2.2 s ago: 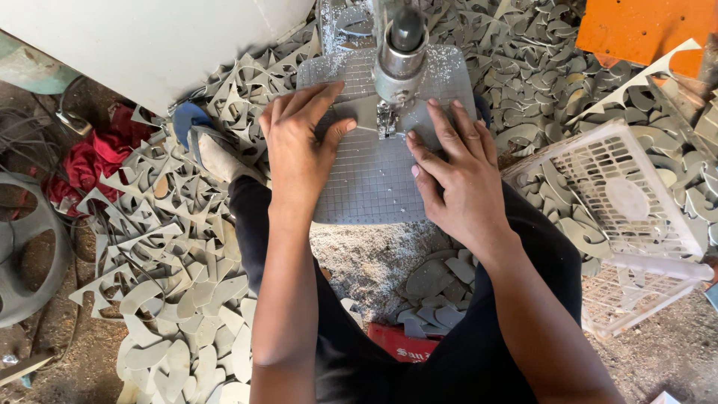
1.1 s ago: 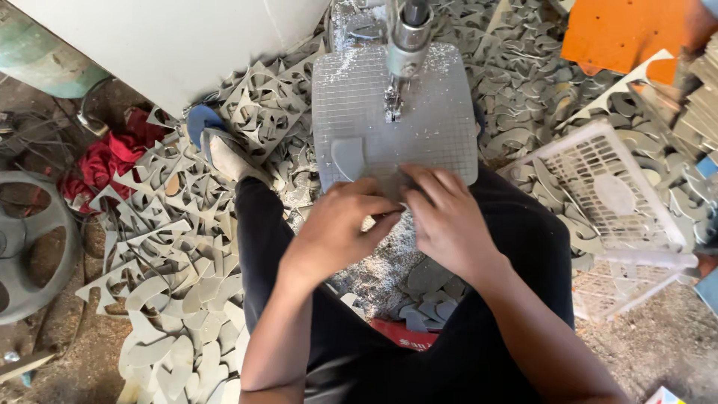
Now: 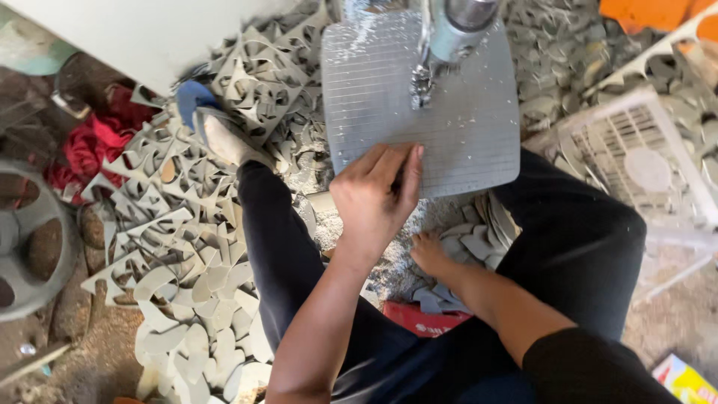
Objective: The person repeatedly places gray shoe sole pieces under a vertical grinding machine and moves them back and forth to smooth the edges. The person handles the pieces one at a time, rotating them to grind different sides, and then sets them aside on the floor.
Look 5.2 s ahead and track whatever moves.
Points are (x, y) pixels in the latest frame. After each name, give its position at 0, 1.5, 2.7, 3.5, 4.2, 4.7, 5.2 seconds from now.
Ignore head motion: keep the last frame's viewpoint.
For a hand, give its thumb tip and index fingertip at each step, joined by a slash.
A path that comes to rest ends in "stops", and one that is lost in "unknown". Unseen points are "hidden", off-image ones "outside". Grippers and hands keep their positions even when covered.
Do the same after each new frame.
gray curved sole piece: hidden (467, 163) (443, 155) (433, 133) (430, 132) (427, 128) (425, 126)
left hand: (415, 151)/(410, 157) (432, 176)/(402, 157) (417, 147)/(404, 129) (436, 160)/(401, 107) (432, 156)/(404, 103) (422, 153)/(408, 95) (417, 149)/(404, 90)
right hand: (403, 247)/(408, 244) (498, 177)/(506, 132) (464, 183)/(468, 143) (456, 164)/(463, 124) (455, 158)/(464, 120) (447, 158)/(462, 125) (442, 156)/(462, 125)

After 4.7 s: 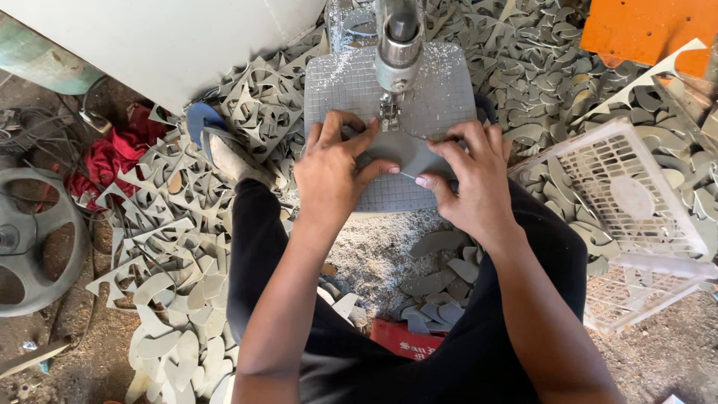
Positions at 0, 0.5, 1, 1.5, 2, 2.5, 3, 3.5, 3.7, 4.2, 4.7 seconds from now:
gray curved sole piece: (398, 151) (398, 150) (393, 149) (396, 146) (397, 141) (398, 139) (399, 136) (398, 142) (400, 145) (396, 140) (395, 139)
left hand: (394, 173)/(380, 122) (390, 170)/(378, 117) (399, 165)/(362, 118) (400, 163)/(366, 121) (400, 157)/(367, 113) (394, 149)/(370, 104) (389, 143)/(371, 96) (386, 153)/(377, 127) (402, 169)/(378, 129) (404, 166)/(377, 115) (405, 164)/(377, 110)
right hand: (418, 179)/(431, 150) (415, 177)/(432, 149) (408, 175)/(429, 150) (405, 174)/(428, 146) (403, 170)/(427, 146) (394, 163)/(424, 142) (390, 159)/(419, 139) (396, 163)/(422, 140) (419, 183)/(437, 148) (417, 180)/(437, 168) (406, 174)/(428, 168)

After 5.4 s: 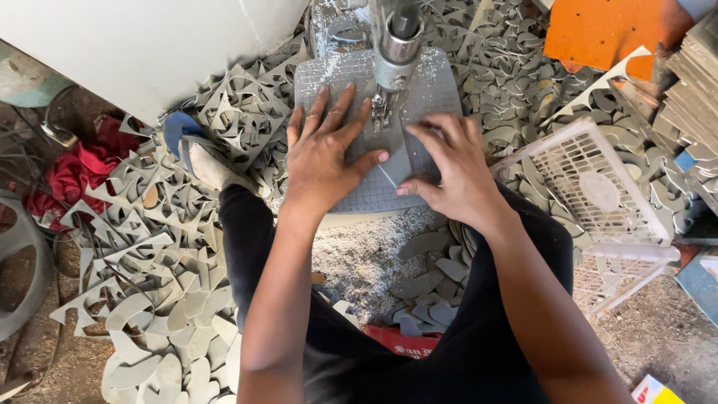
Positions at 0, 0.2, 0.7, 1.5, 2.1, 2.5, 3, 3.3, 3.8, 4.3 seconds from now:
gray curved sole piece: (384, 139) (384, 138) (382, 136) (377, 138) (375, 126) (371, 120) (368, 116) (364, 110) (354, 89) (315, 105)
left hand: (388, 162)/(369, 102) (384, 160)/(370, 101) (371, 146)/(362, 100) (386, 173)/(361, 122) (370, 155)/(358, 115) (361, 145)/(356, 111) (359, 134)/(350, 109) (359, 126)/(350, 105) (354, 109)/(339, 98) (310, 141)/(300, 139)
right hand: (398, 194)/(413, 130) (396, 195)/(416, 103) (375, 188)/(414, 107) (395, 180)/(416, 108) (400, 167)/(417, 112) (404, 170)/(416, 123) (406, 172)/(415, 128) (404, 173)/(414, 129) (403, 170)/(414, 130) (487, 138)/(491, 122)

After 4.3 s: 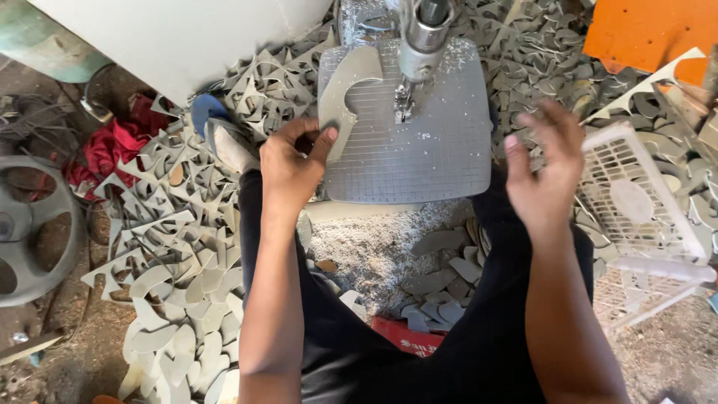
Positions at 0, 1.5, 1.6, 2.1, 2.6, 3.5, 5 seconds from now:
wide gray sole piece: hidden hidden hidden (388, 213) (412, 162) (408, 140) (409, 130)
left hand: (333, 128)/(323, 125) (431, 257)/(430, 252) (436, 270)/(433, 257) (397, 229)/(403, 215) (383, 164)/(382, 151) (399, 166)/(380, 147) (393, 151)/(381, 131)
right hand: (515, 136)/(520, 119) (399, 250)/(408, 249) (410, 250)/(417, 249) (392, 256)/(385, 252) (429, 189)/(436, 157) (433, 156)/(439, 131) (431, 145)/(441, 125)

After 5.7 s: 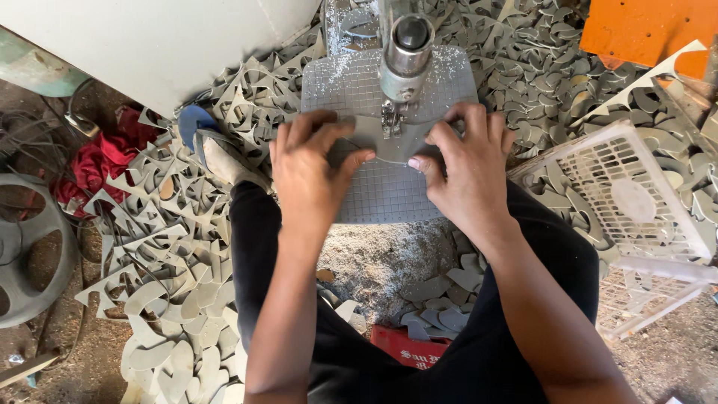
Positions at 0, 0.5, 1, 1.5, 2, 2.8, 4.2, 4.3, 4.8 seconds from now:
left hand: (370, 158)/(346, 128) (396, 161)/(347, 119) (400, 157)/(354, 102) (394, 155)/(366, 89) (399, 167)/(373, 115) (385, 156)/(379, 103) (396, 171)/(373, 124) (395, 170)/(372, 124) (389, 163)/(371, 122)
right hand: (418, 164)/(434, 149) (408, 166)/(438, 122) (429, 181)/(438, 138) (412, 185)/(438, 148) (400, 183)/(431, 154) (389, 193)/(421, 110) (390, 186)/(422, 106) stops

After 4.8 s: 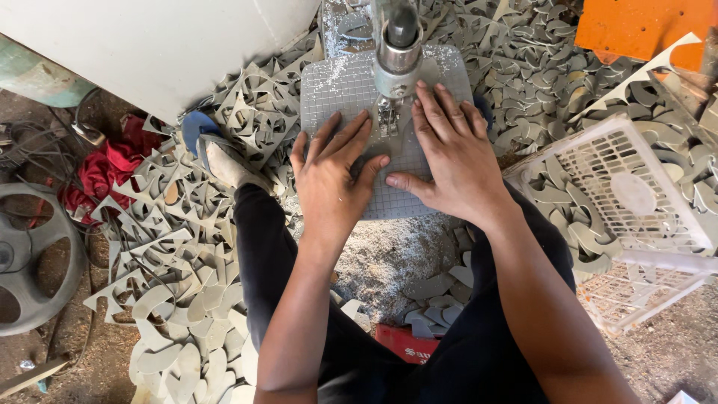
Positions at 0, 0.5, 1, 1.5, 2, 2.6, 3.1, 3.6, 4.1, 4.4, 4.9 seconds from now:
wide gray sole piece: (388, 132) (388, 128) (389, 125) (387, 121) (385, 118) (385, 108) (381, 95) (365, 91) (349, 120) (352, 118) (332, 110)
left hand: (388, 162)/(369, 123) (386, 156)/(368, 121) (385, 153)/(368, 120) (383, 149)/(371, 118) (379, 143)/(368, 115) (379, 138)/(369, 106) (379, 131)/(370, 101) (362, 121)/(349, 101) (349, 169)/(335, 161) (343, 130)/(323, 122) (317, 112)/(311, 118)
right hand: (389, 181)/(422, 106) (389, 180)/(424, 104) (390, 177)/(425, 104) (390, 178)/(427, 106) (393, 179)/(430, 114) (409, 145)/(425, 101) (413, 129)/(424, 89) (419, 122)/(418, 99) (455, 144)/(461, 142) (453, 148)/(449, 135) (455, 150)/(444, 132)

